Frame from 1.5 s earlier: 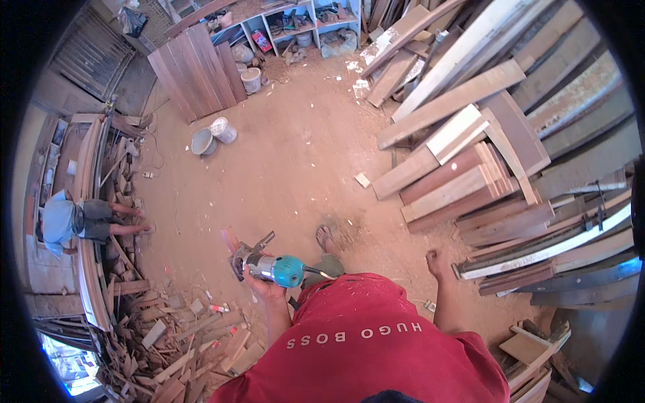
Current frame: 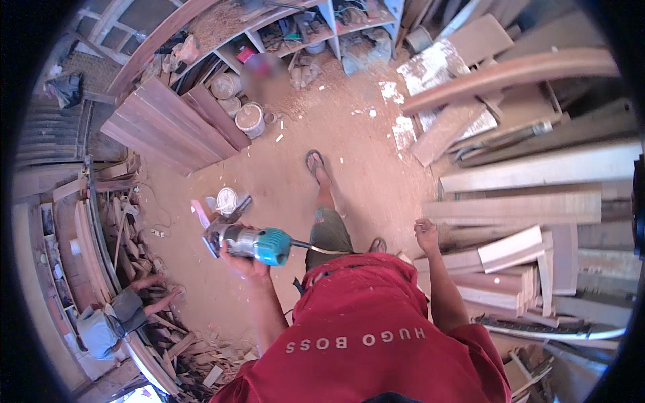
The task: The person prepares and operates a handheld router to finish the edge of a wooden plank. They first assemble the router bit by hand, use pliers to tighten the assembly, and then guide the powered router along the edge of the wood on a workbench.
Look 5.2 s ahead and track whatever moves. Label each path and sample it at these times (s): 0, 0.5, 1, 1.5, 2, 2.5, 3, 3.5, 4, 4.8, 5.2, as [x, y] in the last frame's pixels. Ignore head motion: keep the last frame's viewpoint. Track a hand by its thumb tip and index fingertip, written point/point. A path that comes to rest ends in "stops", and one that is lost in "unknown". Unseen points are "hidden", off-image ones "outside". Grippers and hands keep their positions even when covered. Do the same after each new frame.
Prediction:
teal handheld router with wooden edge guide: [252, 243] [289, 130] [296, 127] [288, 121] [271, 119] [290, 108] [447, 271] [521, 317] [519, 332] [520, 331] [517, 327]
black pliers with orange bands: hidden hidden hidden hidden [396, 113] [336, 266] [383, 346] [437, 367] [471, 372] [489, 375] [487, 376]
left hand: [222, 243]/[236, 224] [285, 126]/[285, 128] [298, 124]/[295, 127] [289, 118]/[288, 120] [260, 116]/[278, 114] [271, 94]/[328, 83] [453, 226]/[499, 273] [543, 278]/[537, 335] [545, 307]/[521, 350] [546, 307]/[513, 349] [545, 316]/[511, 344]
right hand: [416, 223]/[416, 219] [309, 67]/[311, 66] [309, 33]/[313, 31] [335, 13]/[341, 9] [391, 112]/[398, 115] [322, 288]/[323, 289] [358, 343]/[367, 335] [417, 370]/[430, 366] [435, 388]/[456, 386] [456, 394]/[472, 394] [452, 397]/[470, 394]

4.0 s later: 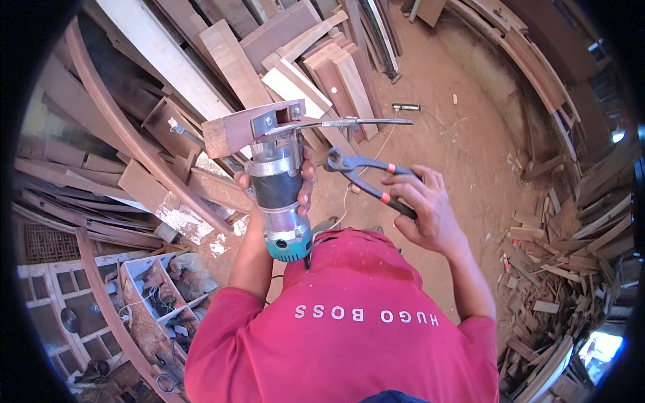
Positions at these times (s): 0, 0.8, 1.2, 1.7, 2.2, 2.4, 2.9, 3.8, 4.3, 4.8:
teal handheld router with wooden edge guide: [278, 191] [282, 181] [285, 181] [287, 180] [289, 180] [291, 182] [299, 198] [306, 198] [313, 181] [306, 184]
black pliers with orange bands: [375, 179] [368, 157] [369, 160] [369, 160] [370, 159] [373, 164] [385, 192] [387, 204] [392, 182] [385, 183]
left hand: [238, 182]/[308, 151] [241, 172]/[317, 155] [262, 141]/[315, 159] [244, 170]/[319, 155] [263, 143]/[321, 158] [264, 146]/[324, 155] [276, 155]/[334, 162] [285, 160]/[344, 164] [292, 155]/[349, 164] [283, 163]/[343, 164]
right hand: [407, 217]/[396, 195] [405, 193]/[397, 173] [410, 196]/[399, 174] [409, 197]/[398, 174] [404, 191]/[408, 160] [403, 193]/[420, 144] [409, 225]/[413, 183] [416, 243]/[421, 214] [417, 228]/[416, 218] [412, 226]/[411, 211]

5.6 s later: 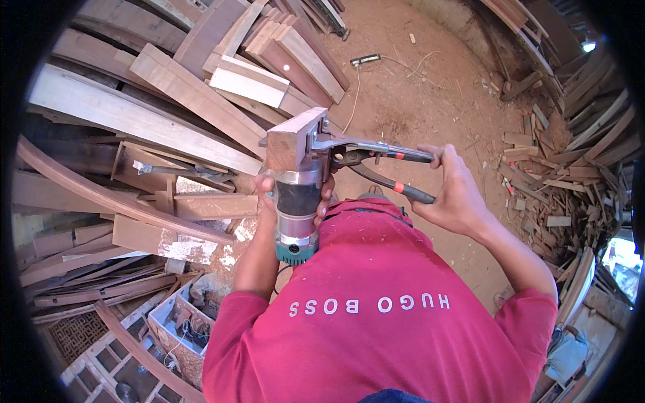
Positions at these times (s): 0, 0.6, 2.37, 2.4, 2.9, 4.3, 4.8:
teal handheld router with wooden edge guide: [297, 194] [309, 202] [304, 302] [304, 308] [301, 331] [514, 200] [563, 136]
black pliers with orange bands: [385, 168] [398, 181] [315, 186] [300, 203] [249, 327] hidden hidden
left hand: [262, 183]/[332, 162] [275, 184]/[342, 170] [286, 315]/[291, 301] [288, 319]/[293, 305] [297, 336]/[299, 332] [507, 231]/[497, 194] [509, 81]/[504, 87]
right hand: [419, 199]/[424, 154] [434, 209]/[431, 167] [335, 198]/[329, 193] [320, 213]/[316, 208] [254, 326]/[251, 321] [516, 218]/[511, 179] [575, 147]/[567, 134]

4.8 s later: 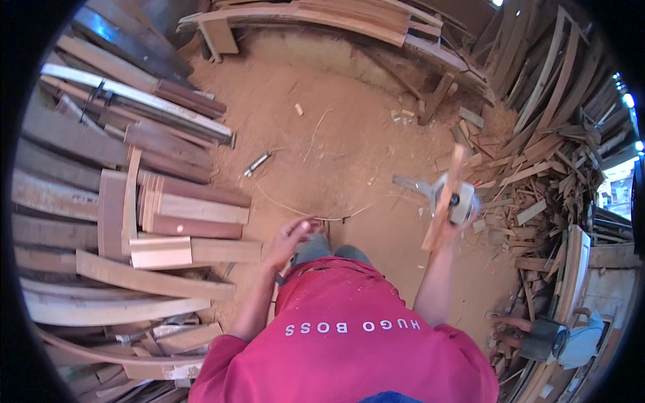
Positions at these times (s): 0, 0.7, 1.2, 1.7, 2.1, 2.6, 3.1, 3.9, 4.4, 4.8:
teal handheld router with wooden edge guide: [456, 199] [470, 144] [463, 101] [451, 2] outside outside outside outside outside outside
long reddish two-tone wooden plank: hidden [385, 4] [385, 4] [385, 4] [385, 4] [385, 4] [370, 23] stops
left hand: [307, 225]/[317, 221] [373, 52]/[375, 65] [410, 26]/[411, 31] outside outside outside outside stops
right hand: [476, 207]/[464, 188] [483, 147]/[470, 139] [464, 105]/[464, 94] [454, 2]/outside outside outside [386, 2]/outside outside outside outside

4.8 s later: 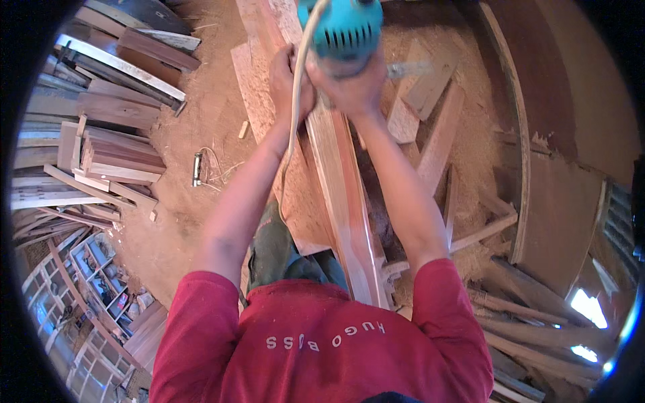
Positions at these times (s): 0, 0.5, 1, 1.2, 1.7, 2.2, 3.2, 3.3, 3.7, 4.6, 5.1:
teal handheld router with wooden edge guide: [341, 35] [392, 247] [373, 116] [391, 289] [433, 346] [430, 355] [449, 315] [452, 302] [415, 181] [396, 190] [369, 82]
long reddish two-tone wooden plank: [341, 181] [335, 179] [338, 200] [332, 188] [335, 202] [345, 203] [336, 171] [339, 170] [336, 171] [341, 168] [343, 169]
left hand: [297, 59]/[292, 48] [291, 57]/[288, 41] [299, 54]/[289, 38] [288, 50]/[282, 37] [328, 256]/[370, 250] [338, 244]/[362, 236] [324, 232]/[369, 224] [329, 239]/[375, 228] [285, 42]/[273, 35] [290, 55]/[285, 46] [289, 56]/[286, 46]
right hand: [309, 70]/[351, 37] [369, 235]/[387, 204] [329, 139]/[365, 102] [357, 267]/[389, 244] [405, 338]/[433, 325] [406, 345]/[437, 337] [419, 314]/[445, 300] [421, 301]/[447, 287] [372, 203]/[400, 177] [345, 201]/[375, 161] [324, 108]/[367, 76]

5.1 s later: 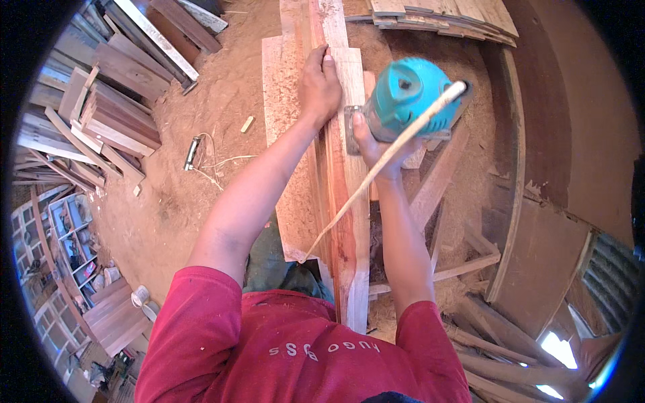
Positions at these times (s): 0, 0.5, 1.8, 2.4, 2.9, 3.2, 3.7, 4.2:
teal handheld router with wooden edge guide: [403, 103] [385, 41] [391, 40] [384, 33] [409, 198] [400, 75] [379, 23] [404, 279]
right hand: [353, 117]/[402, 96] [342, 60]/[391, 44] [349, 50]/[398, 34] [350, 40]/[387, 25] [364, 195]/[397, 163] [352, 89]/[392, 70] [357, 15]/[394, 5] [363, 272]/[402, 240]

